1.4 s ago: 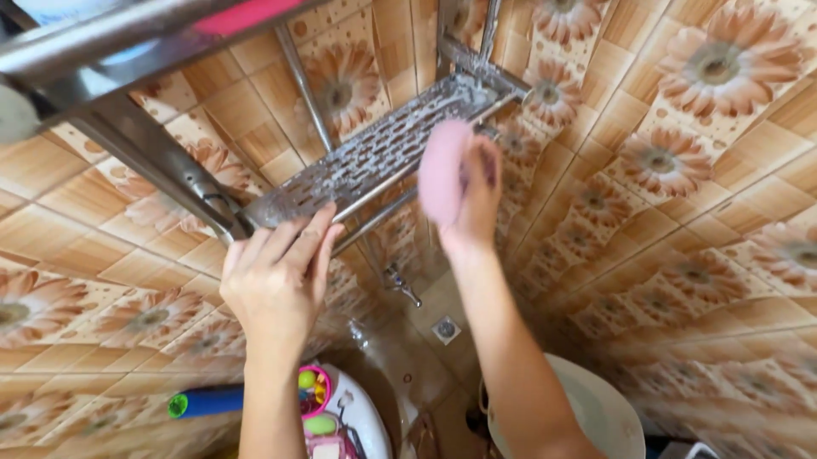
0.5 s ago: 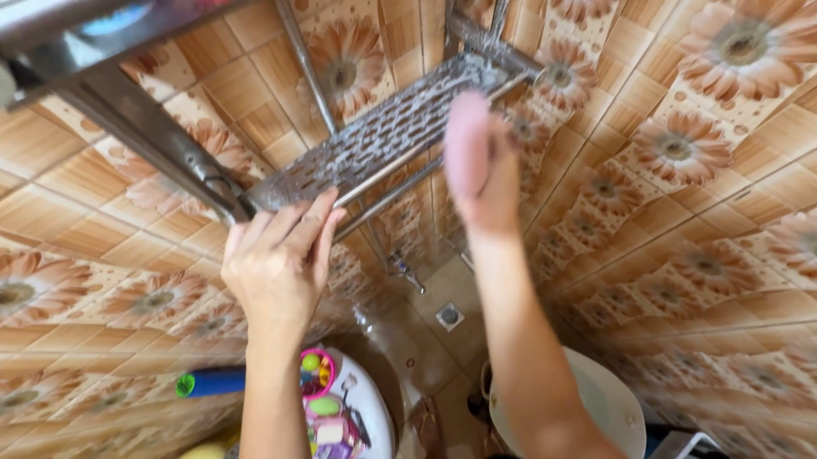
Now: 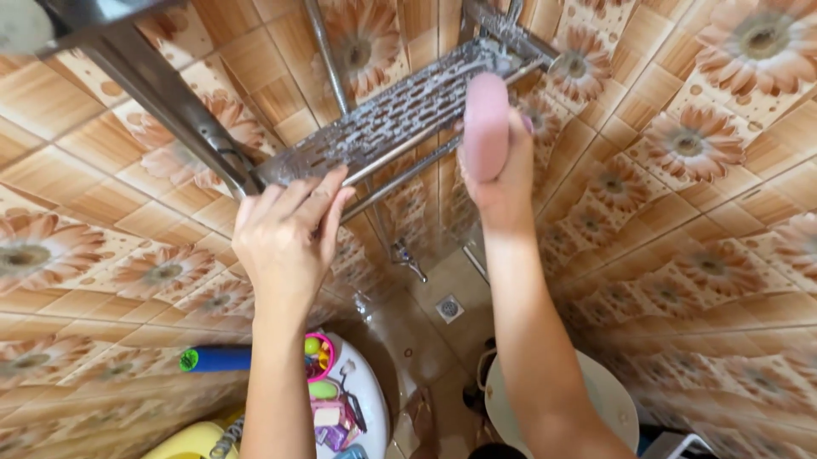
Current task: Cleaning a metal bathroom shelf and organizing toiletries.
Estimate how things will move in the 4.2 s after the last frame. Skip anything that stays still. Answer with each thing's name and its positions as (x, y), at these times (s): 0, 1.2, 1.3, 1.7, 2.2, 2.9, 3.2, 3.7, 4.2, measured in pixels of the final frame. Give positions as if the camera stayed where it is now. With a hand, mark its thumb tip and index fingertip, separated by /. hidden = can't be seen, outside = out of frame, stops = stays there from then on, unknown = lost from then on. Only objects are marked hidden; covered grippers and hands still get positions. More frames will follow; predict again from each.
pink round scrub sponge with knob handle: (486, 125) (496, 115) (503, 103) (502, 97) (599, 57) (539, 59) (539, 55) (530, 56) outside
left hand: (349, 190)/(340, 169) (345, 199)/(337, 177) (344, 199)/(335, 178) (347, 200)/(337, 180) (351, 195)/(341, 178) (339, 196)/(328, 179) stops
right hand: (509, 99)/(496, 101) (503, 93)/(501, 81) (517, 84)/(509, 86) (518, 69)/(518, 73) (581, 36)/(628, 7) (513, 70)/(552, 12) (519, 63)/(549, 10) (508, 60)/(523, 9) outside

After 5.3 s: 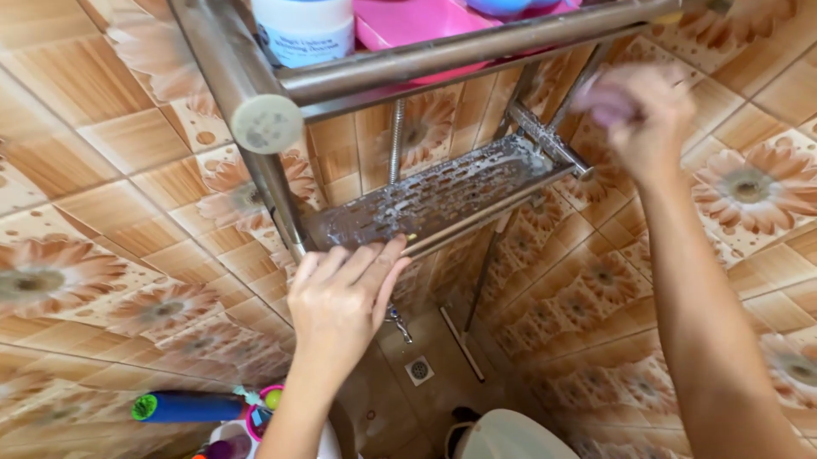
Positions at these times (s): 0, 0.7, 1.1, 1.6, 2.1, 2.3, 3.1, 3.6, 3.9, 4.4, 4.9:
pink round scrub sponge with knob handle: (608, 99) (593, 117) (584, 111) (544, 124) (473, 148) (463, 160) (372, 196) (388, 188) (499, 149) (420, 181) (602, 87)
left hand: (403, 263)/(397, 237) (408, 258)/(401, 233) (405, 258)/(398, 235) (399, 256)/(391, 234) (396, 262)/(386, 242) (396, 262)/(386, 243) (404, 258)/(386, 248) (411, 257)/(387, 244) (411, 258)/(386, 246) (415, 258)/(389, 254) (417, 254)/(392, 243)
right hand: (590, 98)/(589, 98) (596, 120)/(591, 111) (587, 115)/(587, 102) (539, 108)/(561, 73) (457, 140)/(460, 115) (465, 142)/(470, 121) (389, 180)/(392, 162) (402, 174)/(403, 152) (500, 127)/(516, 108) (422, 196)/(437, 160) (587, 99)/(599, 77)

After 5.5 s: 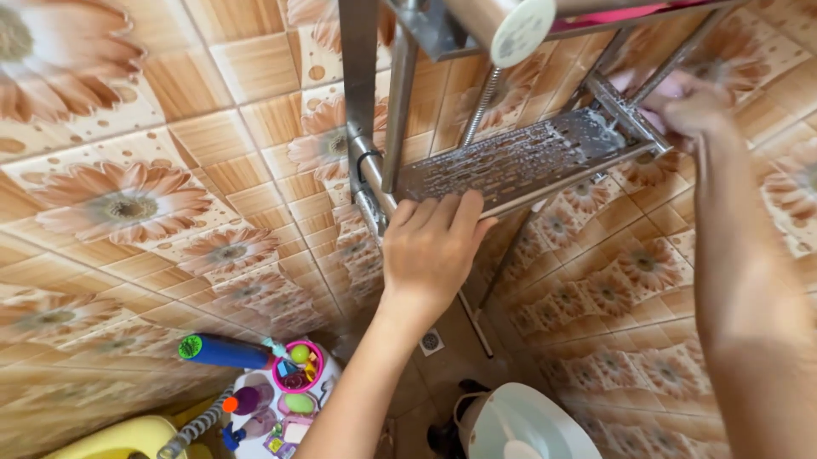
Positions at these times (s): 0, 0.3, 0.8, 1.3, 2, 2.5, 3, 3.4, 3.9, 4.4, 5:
pink round scrub sponge with knob handle: (651, 97) (641, 82) (657, 111) (573, 109) (571, 110) (538, 162) (578, 145) (534, 168) (533, 162) (489, 169) (503, 192)
left hand: (488, 219)/(468, 204) (488, 213)/(468, 199) (481, 213)/(462, 201) (485, 210)/(469, 195) (478, 205)/(466, 196) (478, 205)/(462, 198) (488, 211)/(469, 191) (483, 210)/(463, 195) (496, 208)/(472, 193) (475, 208)/(465, 195) (478, 214)/(466, 195)
right hand: (648, 87)/(656, 69) (635, 92)/(635, 74) (649, 99)/(656, 84) (570, 103)/(578, 88) (550, 118)/(551, 108) (568, 191)/(524, 164) (567, 185)/(546, 157) (524, 215)/(504, 172) (518, 198)/(525, 168) (464, 206)/(478, 166) (487, 208)/(494, 178)

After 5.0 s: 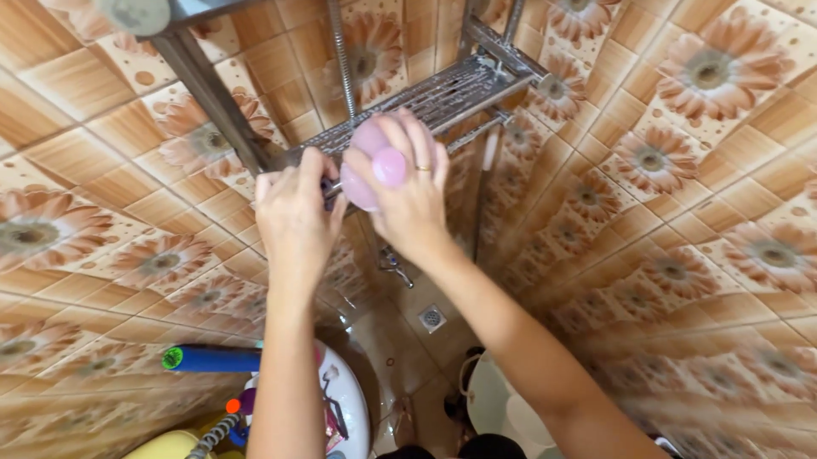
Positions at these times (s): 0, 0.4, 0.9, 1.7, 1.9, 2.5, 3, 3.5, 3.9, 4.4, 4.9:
pink round scrub sponge with knob handle: (380, 162) (519, 106) (375, 213) (471, 149) (403, 200) (445, 138) (339, 234) (381, 264) (395, 285) stops
small blue plastic clip: hidden hidden hidden hidden hidden hidden hidden (302, 210) (286, 218) (291, 213) (297, 203)
left hand: (360, 190)/(333, 176) (355, 184)/(328, 176) (357, 180)/(322, 185) (356, 182)/(325, 193) (351, 186)/(320, 194) (347, 174)/(314, 184) (349, 178)/(317, 190) (323, 213)/(290, 199) (285, 200)/(268, 198) (292, 196)/(263, 206) (295, 186)/(273, 194)
right hand: (377, 182)/(361, 153) (485, 125)/(523, 73) (349, 224)/(358, 185) (470, 123)/(469, 115) (405, 174)/(406, 159) (434, 130)/(446, 122) (326, 211)/(335, 183) (386, 273)/(383, 244) (402, 295)/(397, 271) (403, 300)/(399, 274) (399, 293)/(400, 265)

